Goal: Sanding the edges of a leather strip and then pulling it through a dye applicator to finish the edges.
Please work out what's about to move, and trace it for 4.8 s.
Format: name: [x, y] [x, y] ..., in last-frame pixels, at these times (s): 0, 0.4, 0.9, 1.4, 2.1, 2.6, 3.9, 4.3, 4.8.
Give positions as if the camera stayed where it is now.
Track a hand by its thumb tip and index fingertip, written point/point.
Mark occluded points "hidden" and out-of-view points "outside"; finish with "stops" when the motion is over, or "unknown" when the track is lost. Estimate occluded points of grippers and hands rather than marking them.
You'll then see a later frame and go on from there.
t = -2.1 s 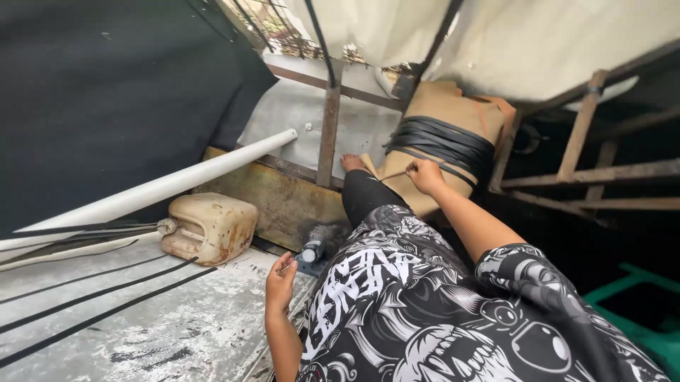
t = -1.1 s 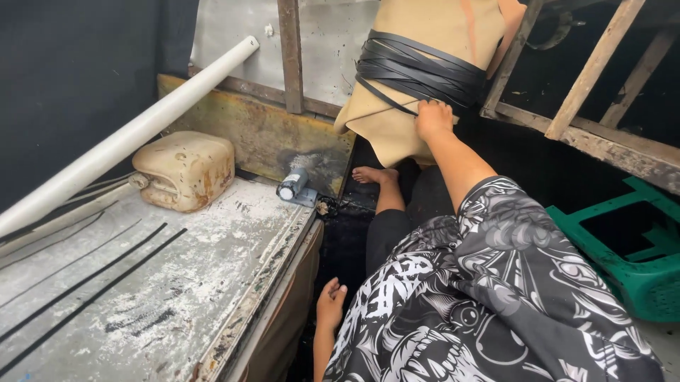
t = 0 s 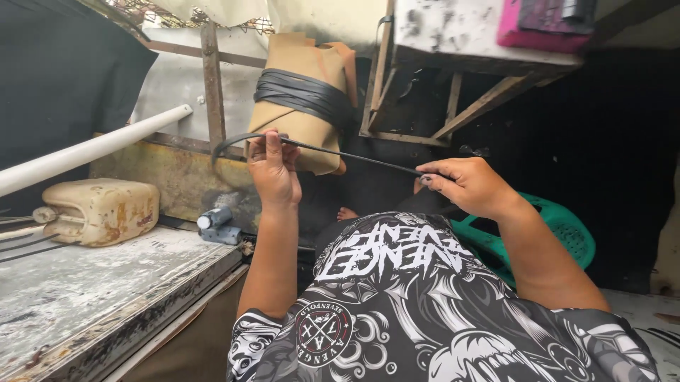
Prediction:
black leather strip: [335, 153] [402, 143] [463, 159] [460, 167] [485, 147] [385, 146] [487, 193] [528, 213] [483, 165]
reddish-brown sanding block: hidden hidden hidden hidden outside outside [537, 130] [598, 127] [629, 94]
left hand: [269, 136]/[273, 131] [315, 129]/[313, 132] [343, 162]/[339, 166] [301, 197]/[297, 186] [464, 176]/[471, 150] [388, 158]/[378, 124] [484, 172]/[453, 108] [524, 193]/[494, 135] [484, 187]/[474, 170]
right hand: [427, 175]/[419, 169] [585, 178]/[561, 158] [647, 159]/[619, 155] [646, 149]/[616, 139] [507, 104]/[497, 95] outside [531, 153]/[523, 128] [584, 150]/[574, 118] [627, 90]/[603, 111]

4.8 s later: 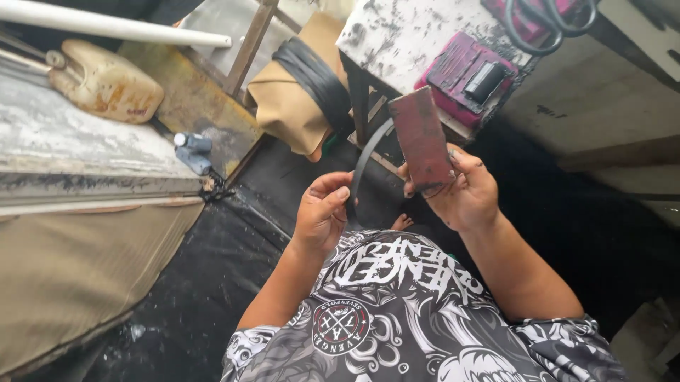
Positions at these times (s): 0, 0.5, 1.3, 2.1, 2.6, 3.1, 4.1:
black leather strip: [358, 175] [328, 175] [308, 183] [316, 172] [321, 155] [354, 117] [357, 115]
reddish-brown sanding block: [422, 141] [359, 120] [311, 110] [348, 78] [311, 24] outside [326, 126]
left hand: [346, 192]/[348, 174] [315, 192]/[324, 153] [308, 168]/[322, 130] [314, 170]/[329, 126] [312, 172]/[318, 155] [337, 155]/[344, 139] [334, 144]/[349, 124]
right hand: [454, 153]/[423, 157] [373, 159]/[371, 122] [342, 149]/[337, 117] [367, 123]/[385, 70] [331, 85]/[346, 41] outside [350, 162]/[349, 137]

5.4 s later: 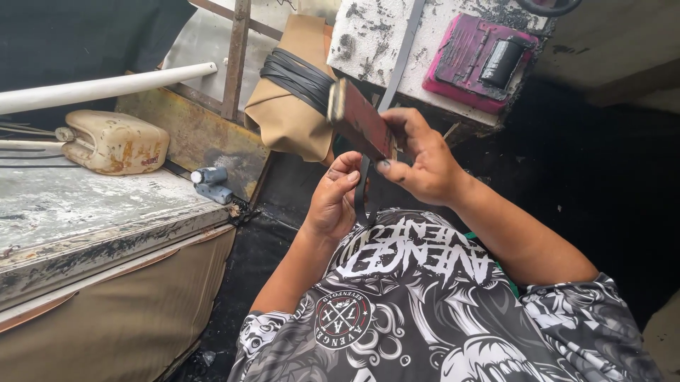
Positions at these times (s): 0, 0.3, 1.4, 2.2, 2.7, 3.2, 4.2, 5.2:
black leather strip: [364, 175] [367, 162] [355, 124] [360, 126] [361, 107] [352, 165] [334, 103] [317, 83]
reddish-brown sanding block: [361, 121] [346, 62] [348, 185] [341, 222] [355, 147] [312, 79] [350, 199] [350, 151]
left hand: [356, 175]/[359, 157] [362, 194]/[353, 190] [348, 199]/[348, 164] [355, 214]/[360, 174] [350, 207]/[355, 172] [359, 225]/[347, 207] [354, 207]/[355, 174] [348, 208]/[353, 179]
right hand: [380, 163]/[381, 115] [362, 112]/[376, 69] [380, 204]/[370, 174] [373, 229]/[361, 202] [378, 190]/[367, 135] [342, 134]/[350, 88] [382, 206]/[368, 178] [378, 191]/[367, 133]

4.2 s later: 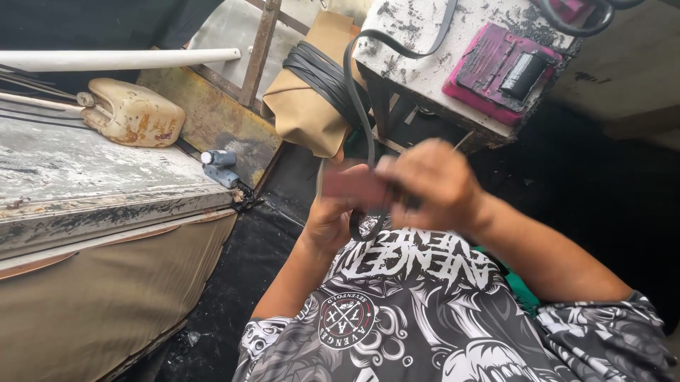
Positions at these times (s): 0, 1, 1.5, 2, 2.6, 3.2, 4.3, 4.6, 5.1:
black leather strip: [354, 93] [340, 72] [349, 67] [365, 168] [339, 84] [326, 72] [369, 155] [368, 144] [362, 138]
reddish-brown sanding block: [358, 186] [364, 139] [346, 119] [340, 88] [355, 168] [375, 132] [337, 63] [344, 50] [331, 190]
left hand: [359, 197]/[365, 166] [353, 198]/[362, 170] [353, 220]/[358, 192] [360, 211]/[362, 184] [349, 207]/[354, 173] [354, 206]/[363, 170] [375, 205]/[382, 187] [357, 208]/[362, 176] [343, 201]/[346, 161]
right hand: [388, 197]/[378, 166] [386, 182]/[382, 124] [369, 164]/[368, 111] [355, 137]/[366, 102] [381, 195]/[378, 155] [393, 163]/[397, 126] [357, 110]/[371, 68] [359, 93]/[376, 59] [356, 212]/[351, 176]

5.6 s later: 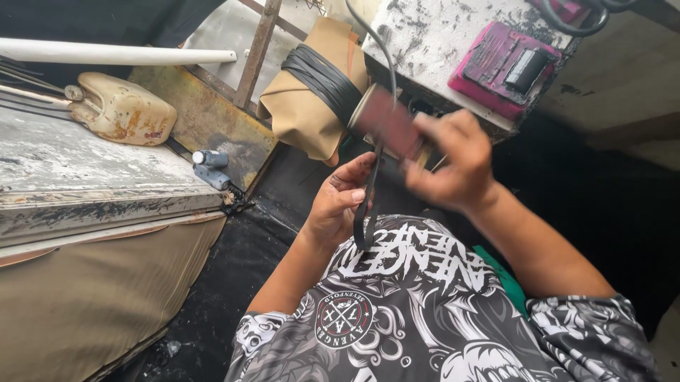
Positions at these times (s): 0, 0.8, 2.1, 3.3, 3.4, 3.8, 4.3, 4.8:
black leather strip: [374, 170] [359, 169] [374, 154] [363, 168] [363, 166] [359, 186] [368, 152] [335, 176]
reddish-brown sanding block: [390, 124] [413, 137] [355, 195] [399, 176] [399, 173] [393, 119] [350, 194] outside
left hand: [365, 195]/[371, 156] [352, 172]/[360, 124] [360, 181]/[373, 139] [355, 162]/[355, 138] [357, 167]/[358, 135] [359, 176]/[365, 134] [356, 189]/[363, 136] [327, 193]/[336, 160]
right hand: [406, 162]/[417, 120] [433, 175]/[404, 146] [379, 219]/[378, 176] [430, 212]/[395, 179] [429, 210]/[393, 176] [401, 162]/[418, 115] [374, 213]/[370, 171] [458, 7]/outside

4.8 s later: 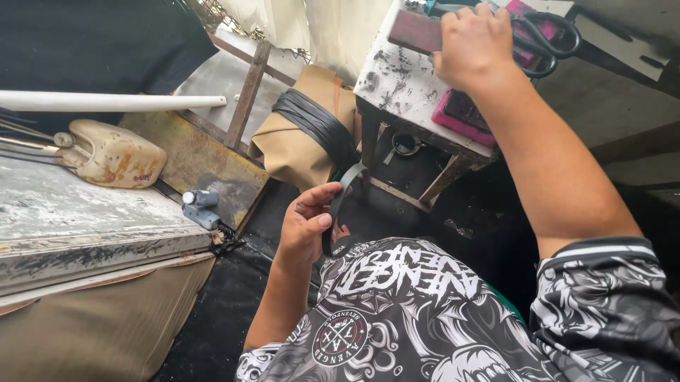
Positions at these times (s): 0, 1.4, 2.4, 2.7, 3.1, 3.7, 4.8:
black leather strip: [336, 202] [414, 172] [470, 135] [455, 118] [467, 84] outside [318, 184]
reddish-brown sanding block: [419, 32] [426, 44] stops
left hand: [329, 217]/[335, 187] [331, 147]/[336, 144] [356, 144]/[358, 125] [353, 116]/[351, 111] [383, 84]/[391, 71] [331, 135]/[348, 139] [173, 139]/[179, 129]
right hand: [432, 54]/[450, 31] [501, 213]/[501, 208] [586, 162]/[587, 152] [580, 131]/[582, 124] [557, 102]/[563, 100] [476, 90]/[489, 61] [436, 238]/[428, 236]

